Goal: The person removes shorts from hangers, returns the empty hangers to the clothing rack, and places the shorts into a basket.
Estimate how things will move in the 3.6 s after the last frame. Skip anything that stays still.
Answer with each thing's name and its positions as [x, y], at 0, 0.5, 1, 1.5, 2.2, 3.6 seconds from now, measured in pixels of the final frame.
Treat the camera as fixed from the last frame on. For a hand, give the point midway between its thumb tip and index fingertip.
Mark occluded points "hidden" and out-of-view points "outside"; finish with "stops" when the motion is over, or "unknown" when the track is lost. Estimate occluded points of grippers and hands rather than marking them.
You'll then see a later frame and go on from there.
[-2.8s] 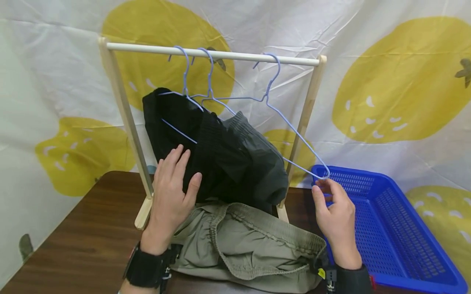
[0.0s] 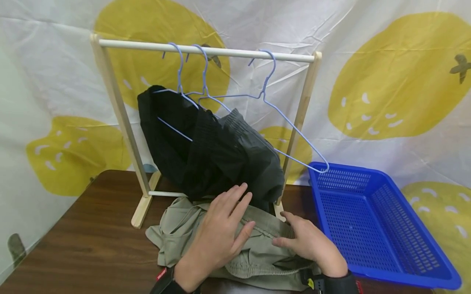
right hand: [270, 220] [246, 228] [226, 231] [222, 230] [235, 233] [272, 210]

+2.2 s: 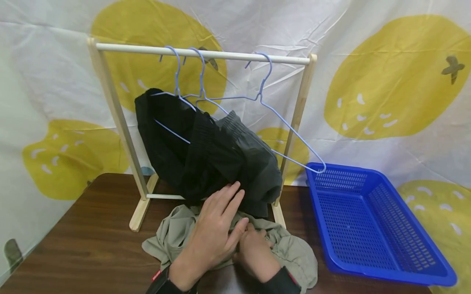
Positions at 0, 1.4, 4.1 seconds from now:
khaki shorts: [247, 241] [257, 246] hidden
right hand: [234, 235] [270, 211] unknown

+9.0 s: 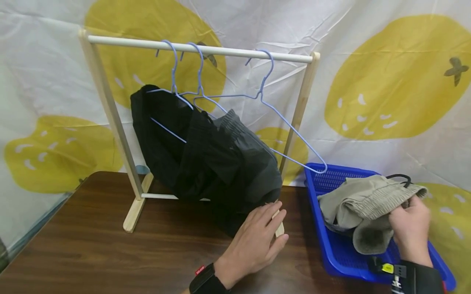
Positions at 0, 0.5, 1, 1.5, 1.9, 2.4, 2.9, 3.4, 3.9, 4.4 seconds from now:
khaki shorts: [366, 208] [359, 215] [353, 221] [358, 227] stops
left hand: [279, 218] [279, 218] [277, 214] [269, 205] [262, 199] [255, 195] [243, 187] [221, 174] [207, 167] [198, 163]

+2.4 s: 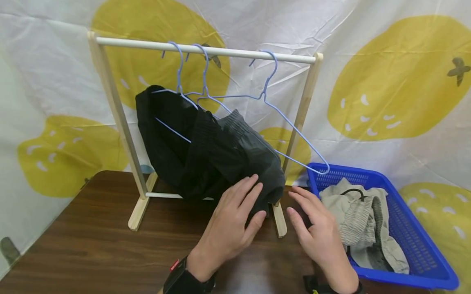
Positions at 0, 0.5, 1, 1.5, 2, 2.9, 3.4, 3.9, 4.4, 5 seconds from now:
light blue wire hanger: [181, 113] [181, 113] [181, 113] [181, 113] [181, 113] [181, 113] [181, 113] [181, 113] [183, 116] [194, 114]
left hand: [258, 194] [247, 186] [225, 173] [212, 166] [203, 162] [194, 159] [190, 158] [185, 158] [183, 157] [180, 156]
right hand: [281, 196] [272, 199] [266, 196] [259, 185] [255, 176] [242, 165] [231, 158] [229, 160] [237, 144] [251, 139]

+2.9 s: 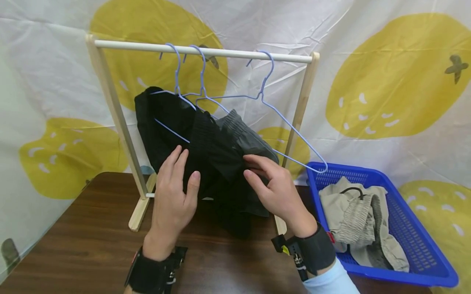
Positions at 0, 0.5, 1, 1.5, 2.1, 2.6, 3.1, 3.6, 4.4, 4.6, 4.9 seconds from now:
black shorts: [195, 153] [195, 153] [194, 153] [193, 159] [198, 158] [206, 154] [224, 160] [236, 172] [246, 191] [246, 195] [247, 201]
light blue wire hanger: [180, 114] [180, 114] [179, 114] [181, 117] [192, 115] [201, 107] [223, 113] [242, 127] [255, 157] [256, 162] [252, 170]
left hand: [192, 159] [189, 159] [184, 158] [182, 158] [179, 156] [175, 155] [172, 155] [170, 155] [172, 154] [173, 154] [181, 156]
right hand: [240, 165] [230, 157] [227, 160] [235, 144] [249, 139] [265, 135] [291, 140] [307, 150] [315, 174] [315, 178] [313, 183]

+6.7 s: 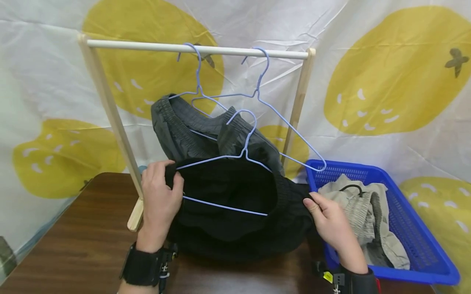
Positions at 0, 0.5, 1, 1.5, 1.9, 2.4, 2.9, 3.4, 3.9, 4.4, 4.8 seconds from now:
light blue wire hanger: [241, 181] [254, 181] [255, 182] [254, 181] [256, 179] [255, 177] [255, 175] [255, 173] [254, 172] stops
left hand: [177, 166] [181, 164] [174, 162] [171, 160] [170, 160] [165, 158] [161, 157] [163, 156] [160, 154] [159, 154] [163, 153]
right hand: [298, 199] [304, 196] [304, 191] [304, 191] [305, 190] [304, 190] [303, 188] stops

